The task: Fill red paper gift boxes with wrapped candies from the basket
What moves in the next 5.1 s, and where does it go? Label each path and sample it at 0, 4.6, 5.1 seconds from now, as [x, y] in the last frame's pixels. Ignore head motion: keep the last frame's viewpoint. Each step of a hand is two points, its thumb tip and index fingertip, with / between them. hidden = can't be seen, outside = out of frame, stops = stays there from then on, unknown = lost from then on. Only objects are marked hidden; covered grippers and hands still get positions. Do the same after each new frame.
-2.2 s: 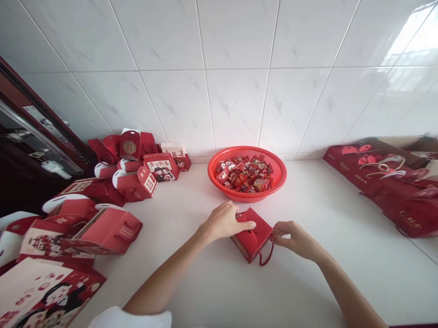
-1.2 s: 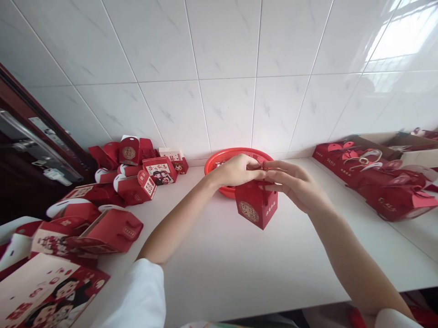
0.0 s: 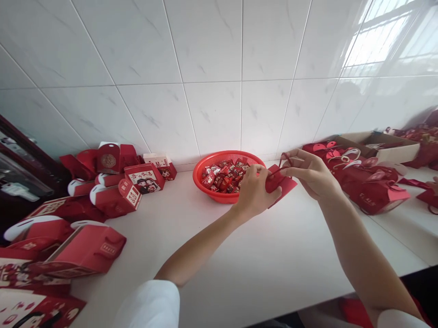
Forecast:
red gift box with round gold emblem: [281, 185] [295, 156] [295, 156]
red gift box with white flaps and cord: [88, 251] [168, 230] [217, 223]
left hand: [279, 188]/[272, 180] [148, 229]/[149, 232] [204, 230]/[200, 227]
right hand: [281, 171]/[285, 161] [223, 218]/[213, 215] [227, 216]/[231, 217]

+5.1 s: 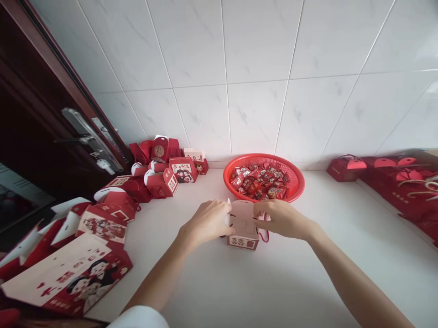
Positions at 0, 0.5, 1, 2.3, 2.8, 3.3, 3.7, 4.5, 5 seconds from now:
red gift box with white flaps and cord: [243, 228] [242, 229] [250, 239] [260, 239] [257, 230] stops
handful of wrapped candies: hidden hidden hidden hidden hidden hidden hidden [259, 171] [268, 172]
left hand: [229, 232]/[226, 227] [230, 236]/[233, 209] [247, 268]/[239, 208] [257, 232]/[246, 201] [264, 204]/[260, 195] unknown
right hand: [254, 224]/[258, 226] [265, 231]/[262, 223] [269, 251]/[257, 221] [293, 205]/[278, 203] [272, 169]/[271, 172] [271, 173]/[270, 175] [273, 171]/[272, 172] [268, 178]/[265, 174] [272, 169]/[270, 168]

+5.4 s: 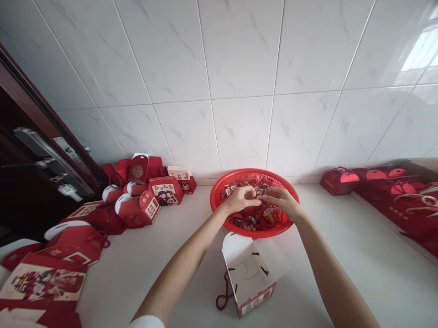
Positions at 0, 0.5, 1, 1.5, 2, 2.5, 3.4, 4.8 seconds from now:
handful of wrapped candies: [259, 193] [262, 193] [263, 192] [263, 193] [263, 191] [265, 194] [265, 192] [286, 189]
left hand: [263, 204]/[254, 199] [263, 205]/[258, 194] [264, 201]/[258, 193] [258, 192]/[259, 186] [261, 198]/[259, 187] [262, 203]/[263, 202] [261, 200]/[263, 198] [254, 207]/[260, 202]
right hand: [261, 196]/[260, 197] [263, 192]/[266, 198] [266, 191]/[268, 194] [264, 202]/[262, 194] [262, 196]/[267, 194] [263, 192]/[265, 192] [262, 194]/[266, 193] [283, 183]/[286, 184]

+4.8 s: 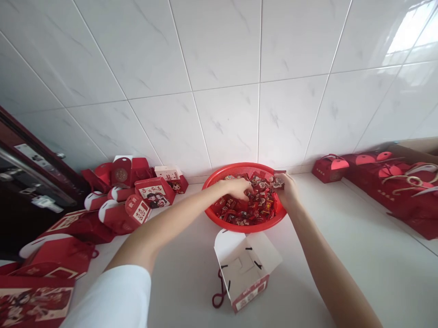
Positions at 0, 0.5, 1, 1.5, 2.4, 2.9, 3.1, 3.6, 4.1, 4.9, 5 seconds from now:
left hand: [247, 202]/[253, 196] [249, 211]/[248, 208] [237, 197]/[241, 194] [259, 204]/[258, 197] [258, 200]/[253, 200] [269, 199]/[269, 196] [266, 193]/[264, 197] [255, 176]/[262, 176] [254, 172]/[261, 172] [241, 184]/[247, 183] [242, 189]/[248, 184]
right hand: [273, 176]/[277, 177] [271, 177]/[275, 178] [270, 174]/[274, 176] [272, 173]/[274, 176] [280, 175]/[286, 176] [281, 175]/[287, 176] [280, 176]/[285, 176] [273, 173]/[279, 175] [262, 179]/[270, 175] [271, 175]/[278, 176] [271, 175]/[277, 175]

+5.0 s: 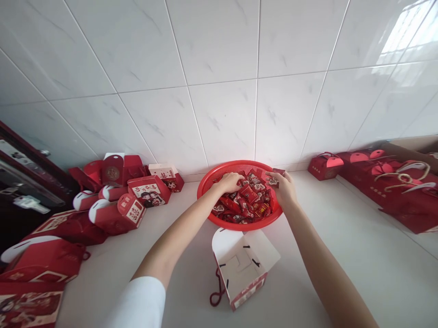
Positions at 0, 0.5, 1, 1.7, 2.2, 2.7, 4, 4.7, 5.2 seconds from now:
handful of wrapped candies: [274, 179] [273, 178] [274, 179] [274, 179] [273, 180] [272, 180] [261, 181] stops
left hand: [239, 187]/[246, 182] [247, 191]/[247, 187] [247, 186]/[246, 180] [244, 198]/[247, 197] [232, 199]/[241, 192] [234, 191]/[234, 192] [248, 169]/[251, 176] [243, 178]/[241, 180] [252, 180]/[251, 171]
right hand: [269, 173]/[275, 173] [272, 172]/[275, 173] [271, 171]/[275, 173] [269, 173]/[273, 173] [268, 173]/[272, 173] [267, 174]/[270, 173] [259, 175]/[258, 176] [263, 172]/[262, 168] [261, 173]/[262, 174]

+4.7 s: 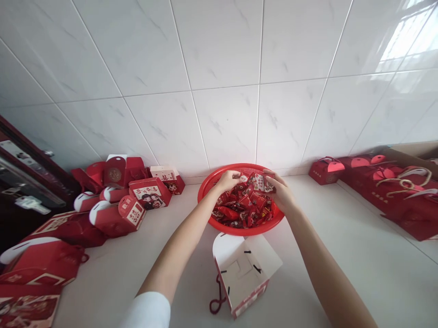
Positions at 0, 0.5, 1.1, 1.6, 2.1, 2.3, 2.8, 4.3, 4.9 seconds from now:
handful of wrapped candies: [264, 183] [264, 184] [267, 185] [268, 185] [263, 189] [260, 202] [243, 242] [237, 285] [242, 280]
red and orange wrapped candy: hidden hidden hidden [243, 189] [232, 291] [232, 291] [232, 291] hidden hidden
left hand: [244, 181]/[242, 184] [254, 184]/[253, 175] [235, 201]/[239, 200] [248, 180]/[247, 186] [235, 242]/[241, 237] [226, 247]/[231, 239] [214, 263]/[228, 245] [216, 260]/[235, 247] [214, 258]/[235, 246]
right hand: [265, 176]/[263, 172] [262, 177]/[263, 177] [264, 176]/[265, 177] [264, 176]/[265, 177] [262, 181]/[262, 182] [256, 195]/[254, 192] [237, 256]/[239, 252] [244, 284]/[249, 314] [253, 266]/[255, 285]

